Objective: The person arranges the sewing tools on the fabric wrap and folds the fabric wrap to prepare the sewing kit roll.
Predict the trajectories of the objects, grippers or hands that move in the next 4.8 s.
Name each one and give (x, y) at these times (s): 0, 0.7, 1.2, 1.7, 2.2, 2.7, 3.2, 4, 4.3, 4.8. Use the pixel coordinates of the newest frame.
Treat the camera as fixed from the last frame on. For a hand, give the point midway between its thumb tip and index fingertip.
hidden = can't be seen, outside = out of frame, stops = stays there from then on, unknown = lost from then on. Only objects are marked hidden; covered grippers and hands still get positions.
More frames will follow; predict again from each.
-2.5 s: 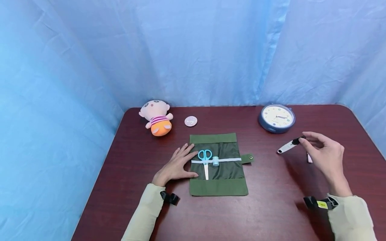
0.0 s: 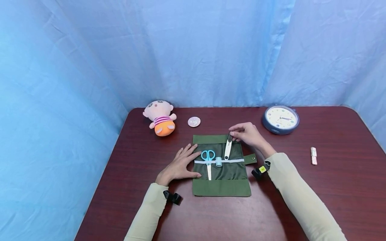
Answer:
white thread snips with black blades: (229, 147) (227, 153) (226, 158) (226, 162) stops
right hand: (232, 131) (228, 138) (227, 142) (226, 146) (226, 148) (226, 148) (230, 142) (263, 137) (282, 139) (308, 142)

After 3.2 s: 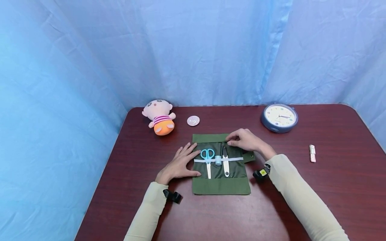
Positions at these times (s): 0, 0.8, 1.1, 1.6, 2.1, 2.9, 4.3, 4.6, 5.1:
small pink and white needle pack: (312, 153) (312, 153) (312, 153) (312, 153) (312, 153) (312, 153) (316, 149) (315, 148) (307, 146)
right hand: (229, 141) (262, 135) (281, 137) (307, 140) (318, 145) (313, 149) (316, 148) (313, 147) (308, 142)

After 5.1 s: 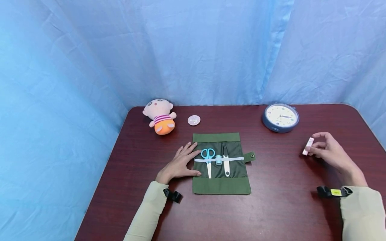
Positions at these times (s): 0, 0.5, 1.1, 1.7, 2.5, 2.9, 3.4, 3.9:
small pink and white needle pack: (308, 146) (292, 143) (269, 135) (247, 136) (236, 145) (237, 143) (230, 145) (234, 147)
right hand: (310, 142) (294, 139) (270, 132) (249, 133) (237, 143) (237, 142) (231, 144) (235, 145)

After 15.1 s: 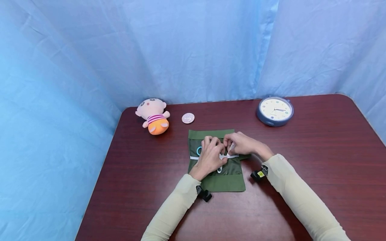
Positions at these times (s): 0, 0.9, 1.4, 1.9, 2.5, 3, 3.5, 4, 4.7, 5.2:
left hand: (227, 156) (226, 156) (226, 156) (226, 156) (226, 156) (226, 156) (226, 156) (217, 142) (225, 158) (224, 159)
right hand: (231, 150) (227, 142) (227, 141) (227, 143) (227, 145) (228, 146) (228, 147) (234, 142) (241, 152) (245, 159)

